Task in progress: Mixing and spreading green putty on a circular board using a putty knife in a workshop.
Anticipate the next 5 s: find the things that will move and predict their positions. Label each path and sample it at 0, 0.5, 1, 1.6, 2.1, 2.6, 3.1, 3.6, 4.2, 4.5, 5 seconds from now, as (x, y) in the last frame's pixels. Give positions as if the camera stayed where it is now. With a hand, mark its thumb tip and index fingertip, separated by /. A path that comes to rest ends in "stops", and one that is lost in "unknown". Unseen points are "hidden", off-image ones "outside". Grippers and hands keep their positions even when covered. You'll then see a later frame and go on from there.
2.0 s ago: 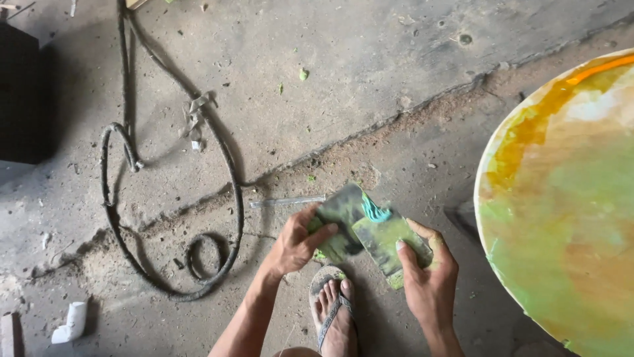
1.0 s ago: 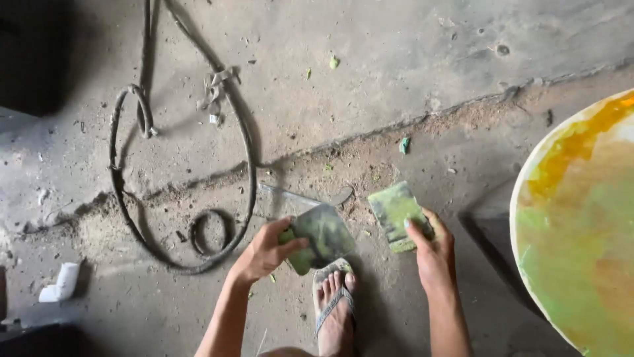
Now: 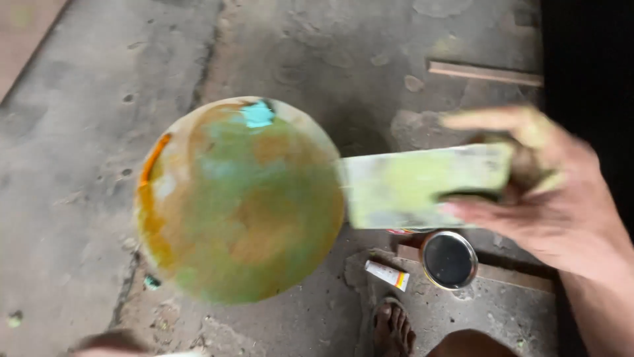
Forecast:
narrow green-stained putty scraper: (428, 186) (424, 183) (407, 190) (426, 195) (425, 147) (231, 142) (304, 157) (443, 195) (412, 187) (405, 193) (425, 202)
wide dark putty scraper: outside (399, 294) (407, 265) (402, 277) hidden hidden hidden hidden (401, 254) (399, 255) (395, 270)
left hand: (390, 302)/(392, 324) (398, 255)/(385, 231) (414, 229)/(385, 188) (407, 237)/(376, 200) (303, 352)/(310, 347) (255, 303)/(270, 270) (281, 310)/(270, 270) (355, 308)/(354, 295) (408, 221)/(387, 180) (405, 221)/(386, 185) (400, 232)/(382, 197)
right hand: (442, 216)/(452, 126) (425, 186)/(426, 193) (402, 199)/(399, 197) (421, 200)/(420, 187) (435, 161)/(434, 144) (282, 150)/(229, 151) (313, 168)/(291, 157) (448, 196)/(444, 188) (409, 195)/(412, 198) (405, 196)/(403, 197) (423, 201)/(424, 195)

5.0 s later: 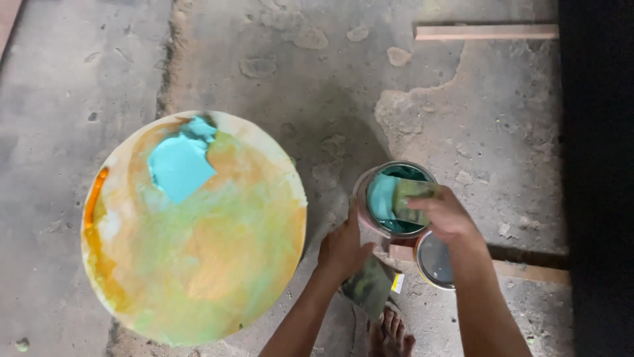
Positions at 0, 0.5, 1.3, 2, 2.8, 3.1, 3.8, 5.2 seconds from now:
narrow green-stained putty scraper: (407, 200) (373, 167) (210, 208) (487, 256) (450, 223) (404, 205) (391, 186) (207, 185)
wide dark putty scraper: (369, 286) hidden hidden hidden (373, 314) (374, 275) (373, 266) hidden
left hand: (373, 243)/(354, 202) outside (237, 341)/(242, 315) outside (369, 267)/(353, 234) (365, 235)/(354, 201) (363, 231)/(356, 193) outside
right hand: (403, 201)/(407, 191) (373, 177)/(367, 147) (254, 228)/(226, 221) (499, 265)/(507, 244) (470, 223)/(471, 204) (417, 197)/(418, 191) (387, 189)/(390, 176) (229, 188)/(189, 182)

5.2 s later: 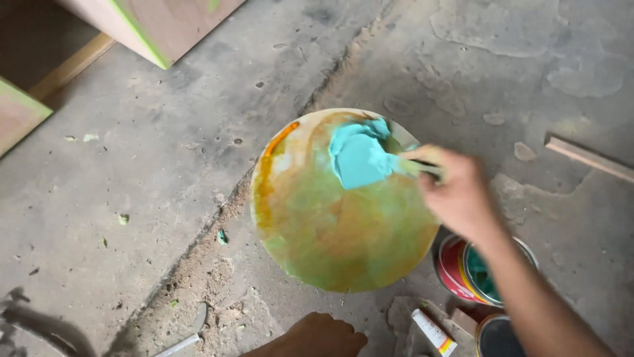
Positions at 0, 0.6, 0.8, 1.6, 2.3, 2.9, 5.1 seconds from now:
narrow green-stained putty scraper: (411, 166) (371, 188) (390, 210) (441, 331) (418, 321) (406, 314) (284, 116)
round yellow can lid with metal underside: (500, 338) (500, 338) (500, 338) (508, 347) (551, 282) (498, 256) (498, 256)
left hand: outside/(349, 347) (334, 343)/(343, 346) (328, 356)/(339, 349) (426, 339)/(414, 348) (403, 327)/(385, 331) (391, 318)/(382, 322) (273, 123)/(286, 122)
right hand: (426, 176)/(400, 157) (387, 216)/(384, 229) (419, 218)/(390, 210) outside/(550, 351) (550, 308)/(568, 320) (516, 297)/(539, 279) unknown

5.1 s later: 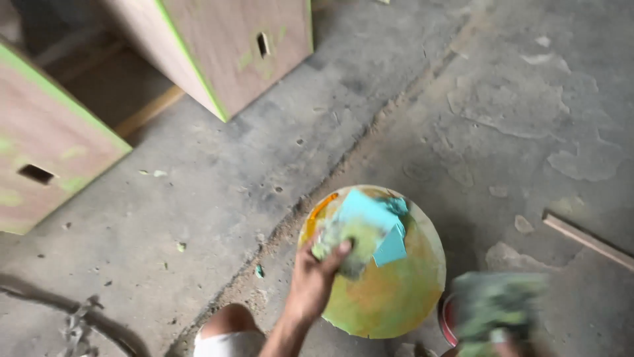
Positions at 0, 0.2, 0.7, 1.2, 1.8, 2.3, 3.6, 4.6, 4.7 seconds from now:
narrow green-stained putty scraper: (354, 232) (348, 268) (351, 312) (333, 312) (342, 344) (272, 252) (275, 270) (281, 256) (314, 254)
wide dark putty scraper: hidden (403, 315) (406, 337) (414, 329) (404, 321) (386, 223) (390, 234) (377, 321) (334, 303)
left hand: (351, 241)/(352, 230) (340, 280)/(343, 273) (349, 326)/(356, 325) (320, 318)/(313, 315) (329, 341)/(328, 335) (264, 263)/(266, 255) (300, 276)/(272, 269) (302, 303)/(269, 258) (318, 304)/(290, 254)

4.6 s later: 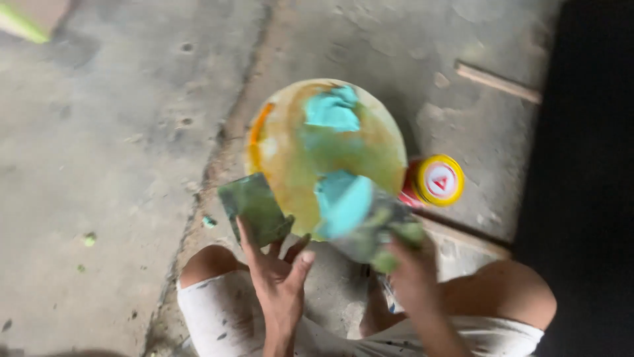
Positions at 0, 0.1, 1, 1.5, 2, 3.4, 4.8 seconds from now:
narrow green-stained putty scraper: (253, 209) (293, 189) (202, 209) (221, 200) (234, 196) (229, 199) (227, 202)
wide dark putty scraper: (369, 224) (327, 229) (271, 133) (330, 158) (367, 160) (312, 193) (268, 155)
left hand: (307, 251)/(236, 216) (323, 242)/(261, 200) (241, 203)/(173, 215) (251, 202)/(199, 203) (257, 191)/(213, 197) (254, 194)/(215, 200) (249, 197)/(215, 202)
right hand: (385, 238)/(387, 219) (364, 244)/(360, 223) (289, 142)/(273, 135) (350, 173)/(323, 155) (376, 182)/(371, 172) (334, 202)/(320, 197) (285, 159)/(278, 157)

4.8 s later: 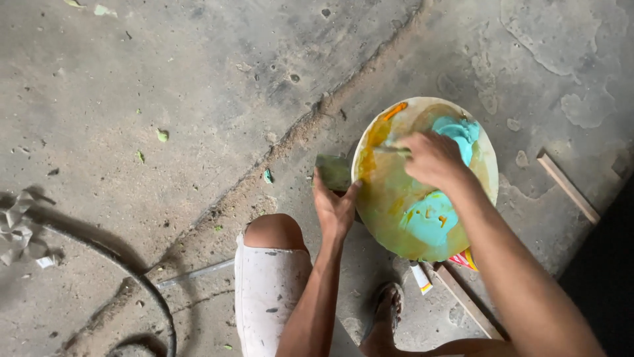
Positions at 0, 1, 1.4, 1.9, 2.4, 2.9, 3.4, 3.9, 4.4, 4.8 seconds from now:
wide dark putty scraper: (392, 151) (447, 200) (419, 197) (406, 228) (421, 219) (484, 198) (464, 216) (445, 196) (431, 173) (461, 232)
right hand: (410, 162)/(398, 156) (439, 241)/(431, 209) (420, 230)/(411, 214) (421, 247)/(403, 220) (451, 239)/(425, 218) (480, 214)/(485, 215) (476, 238)/(467, 221) (447, 223)/(444, 203) (433, 192)/(434, 189) (461, 246)/(458, 233)

